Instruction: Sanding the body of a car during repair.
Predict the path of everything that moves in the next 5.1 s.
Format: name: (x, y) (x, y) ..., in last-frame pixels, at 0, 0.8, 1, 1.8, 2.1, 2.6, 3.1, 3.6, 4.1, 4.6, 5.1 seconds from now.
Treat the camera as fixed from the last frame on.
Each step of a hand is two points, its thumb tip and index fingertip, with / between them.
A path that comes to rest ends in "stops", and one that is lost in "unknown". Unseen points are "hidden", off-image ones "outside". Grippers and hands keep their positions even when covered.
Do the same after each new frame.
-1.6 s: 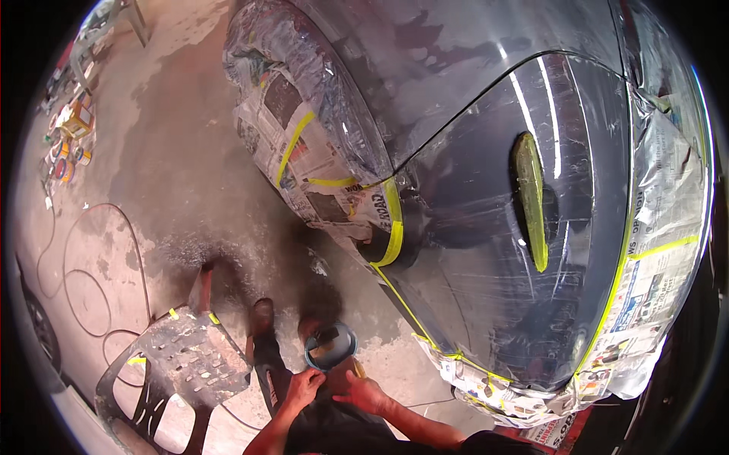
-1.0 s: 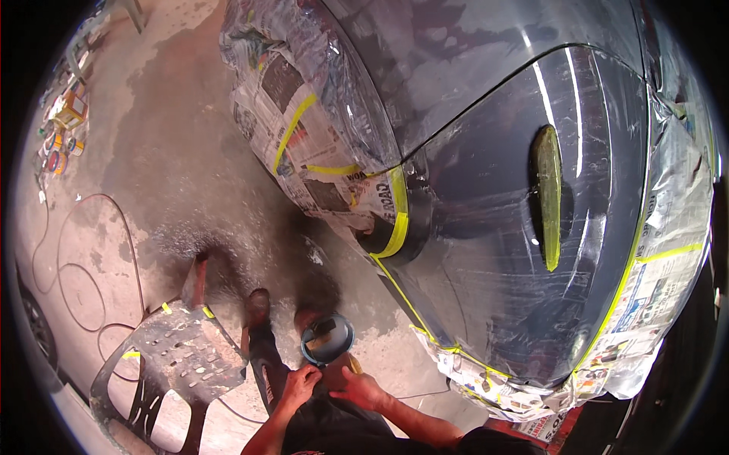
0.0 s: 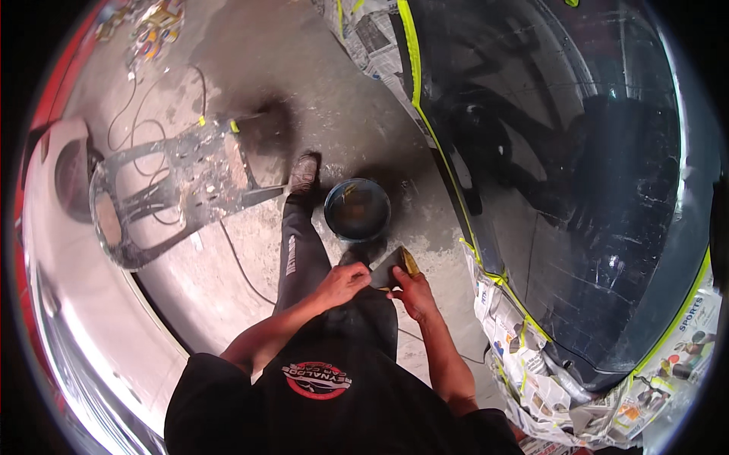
folded gray and yellow sandpaper: (393, 270) (374, 247) (341, 233) (347, 211) (353, 217) (433, 129) (436, 132) (435, 130) (425, 120) (420, 115) (424, 122)
left hand: (370, 280)/(366, 273) (370, 253)/(374, 240) (344, 233)/(345, 226) (363, 210)/(358, 210) (359, 219)/(356, 215) (440, 143)/(425, 127) (442, 144)/(427, 127) (440, 146)/(428, 129) (432, 131)/(420, 116) (425, 127)/(417, 115) (429, 133)/(420, 120)
right hand: (396, 268)/(391, 261) (424, 226)/(424, 237) (517, 119)/(527, 93) (458, 247)/(457, 240) (505, 226)/(504, 214) (564, 208)/(591, 187) (536, 195)/(556, 166) (546, 201)/(562, 170) (548, 202)/(564, 170) unknown

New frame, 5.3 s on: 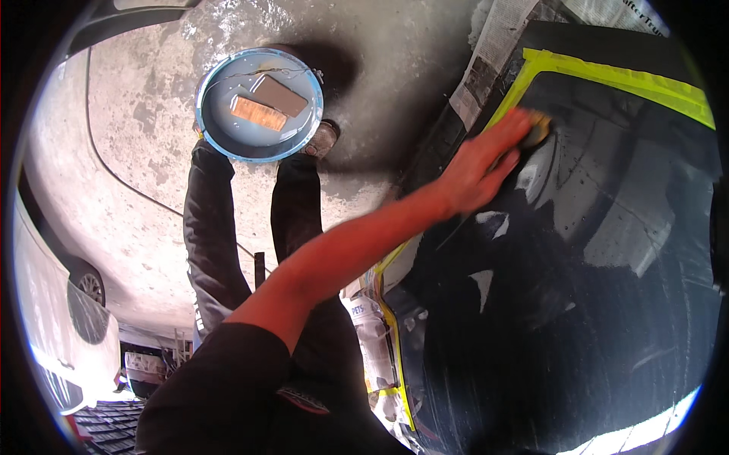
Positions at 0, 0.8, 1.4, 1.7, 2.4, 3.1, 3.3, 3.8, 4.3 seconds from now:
folded gray and yellow sandpaper: (533, 133) (551, 110) (632, 144) (656, 145) (697, 168) (710, 182) (621, 138) hidden (681, 161)
left hand: (517, 157)/(529, 120) (536, 127)/(555, 96) (599, 156)/(637, 129) (615, 159)/(656, 131) (660, 178)/(696, 150) (670, 189)/(706, 164) (618, 170)/(641, 138) unknown

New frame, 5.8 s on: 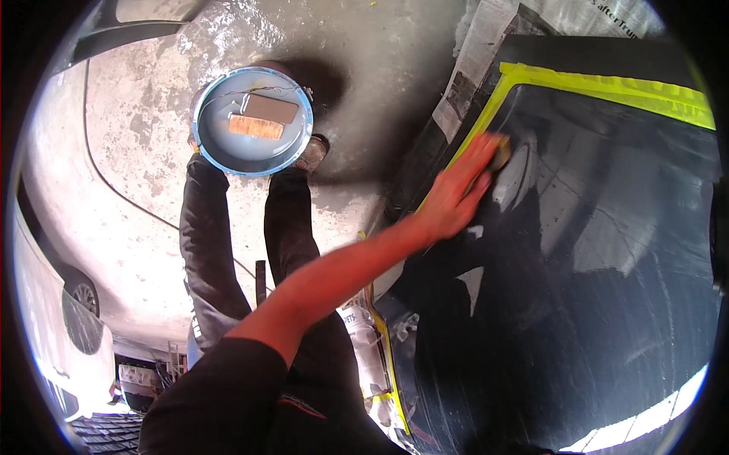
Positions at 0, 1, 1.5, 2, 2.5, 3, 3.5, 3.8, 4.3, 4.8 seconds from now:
folded gray and yellow sandpaper: (498, 156) (530, 153) (510, 217) (523, 188) (534, 179) (558, 164) (527, 194) (530, 139) (697, 165) hidden
left hand: (485, 177)/(494, 145) (505, 185)/(526, 144) (485, 240)/(513, 211) (499, 217)/(522, 181) (524, 202)/(547, 166) (542, 190)/(563, 149) (518, 206)/(538, 171) (511, 164)/(529, 131) (674, 182)/(704, 153) unknown

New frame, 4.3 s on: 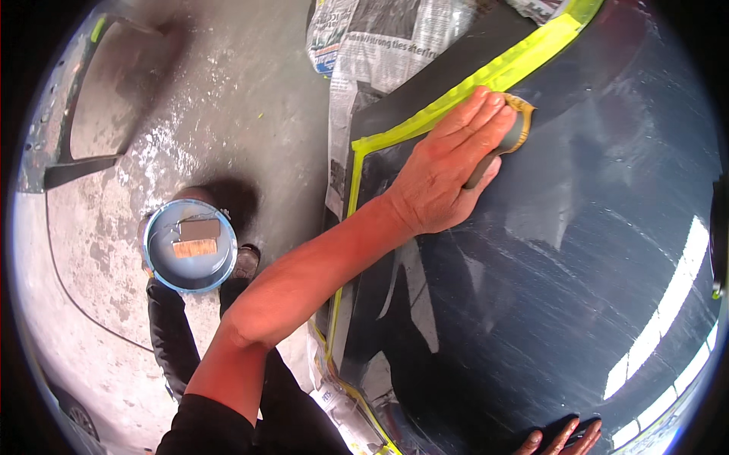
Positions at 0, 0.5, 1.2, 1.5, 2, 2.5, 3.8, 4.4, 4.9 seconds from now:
folded gray and yellow sandpaper: (510, 130) (574, 125) (658, 39) (616, 105) (663, 49) hidden (662, 47) hidden hidden
left hand: (492, 163)/(513, 113) (545, 170)/(566, 118) unknown
right hand: (538, 432)/(581, 416) (541, 433)/(579, 415) (545, 437)/(576, 419) outside/(614, 445) unknown

